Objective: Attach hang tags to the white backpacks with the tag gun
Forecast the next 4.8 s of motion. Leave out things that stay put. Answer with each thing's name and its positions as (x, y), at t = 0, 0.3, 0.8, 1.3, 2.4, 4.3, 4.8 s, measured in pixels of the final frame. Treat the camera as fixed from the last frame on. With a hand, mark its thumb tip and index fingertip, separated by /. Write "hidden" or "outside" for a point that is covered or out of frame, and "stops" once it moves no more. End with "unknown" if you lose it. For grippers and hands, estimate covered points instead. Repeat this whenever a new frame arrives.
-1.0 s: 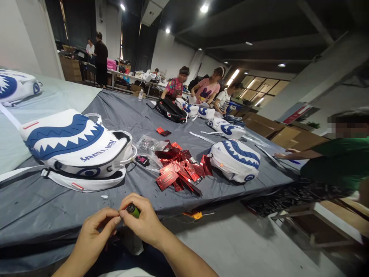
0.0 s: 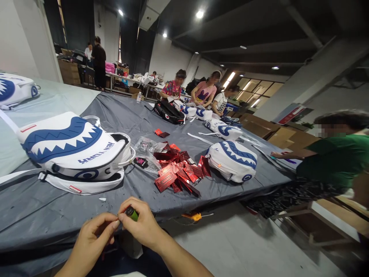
white backpack with blue shark teeth: (73, 152) (73, 152) (73, 152) (73, 152) (73, 149) (71, 167) (71, 167)
green-handled tagging tool: (132, 214) (143, 201) (167, 180) (171, 155) hidden (99, 200) (95, 201)
hang tag with red string: (111, 240) (106, 242) (98, 250) (78, 251) (78, 229) (71, 221) (71, 221)
left hand: (118, 223)/(118, 224) (117, 222)/(116, 223) (113, 218)/(112, 220) (91, 215)/(92, 214) (89, 194)/(90, 191) unknown
right hand: (120, 215)/(118, 217) (129, 201)/(129, 195) (159, 168)/(177, 154) (160, 154)/(176, 143) (110, 175)/(113, 169) (80, 205)/(87, 206) (75, 212)/(88, 211)

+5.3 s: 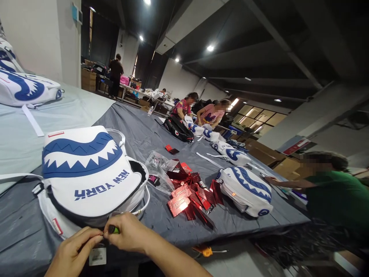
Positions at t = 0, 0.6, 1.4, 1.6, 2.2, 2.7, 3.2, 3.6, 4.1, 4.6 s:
green-handled tagging tool: (114, 230) (114, 230) (110, 238) (108, 240) (110, 238) (114, 233) (119, 228) (120, 230) (121, 230) (123, 231)
hang tag with red string: (97, 255) (94, 258) (96, 255) (95, 259) (99, 256) (101, 254) (102, 258) (105, 252) (102, 260) (104, 259)
left hand: (101, 238)/(103, 236) (102, 240)/(104, 242) (100, 241)/(100, 245) (101, 244)/(103, 247) (102, 239)/(105, 241) (104, 238)/(102, 242) (106, 237)/(106, 239) (105, 235)/(105, 237) (104, 236)/(108, 236) (104, 238)/(109, 237)
right hand: (109, 237)/(104, 237) (109, 237)/(104, 237) (105, 245)/(108, 242) (106, 247)/(108, 243) (106, 244)/(110, 238) (111, 239)/(111, 237) (111, 236)/(109, 229) (112, 236)/(109, 230) (113, 237)/(110, 230) (114, 239)/(110, 231)

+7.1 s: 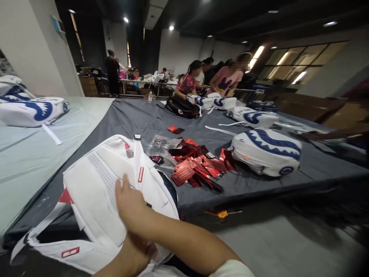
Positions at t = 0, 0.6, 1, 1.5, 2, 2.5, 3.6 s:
white backpack with blue shark teeth: (112, 202) (126, 208) (125, 208) (121, 209) (121, 207) (127, 208) (119, 196)
green-handled tagging tool: hidden (173, 205) (177, 210) (173, 211) (175, 209) (186, 201) (158, 173)
right hand: (130, 201)/(123, 180) (171, 202)/(172, 190) (175, 211)/(177, 202) (174, 212)/(176, 203) (174, 211)/(176, 205) (174, 192)/(174, 178) (144, 173)/(148, 175)

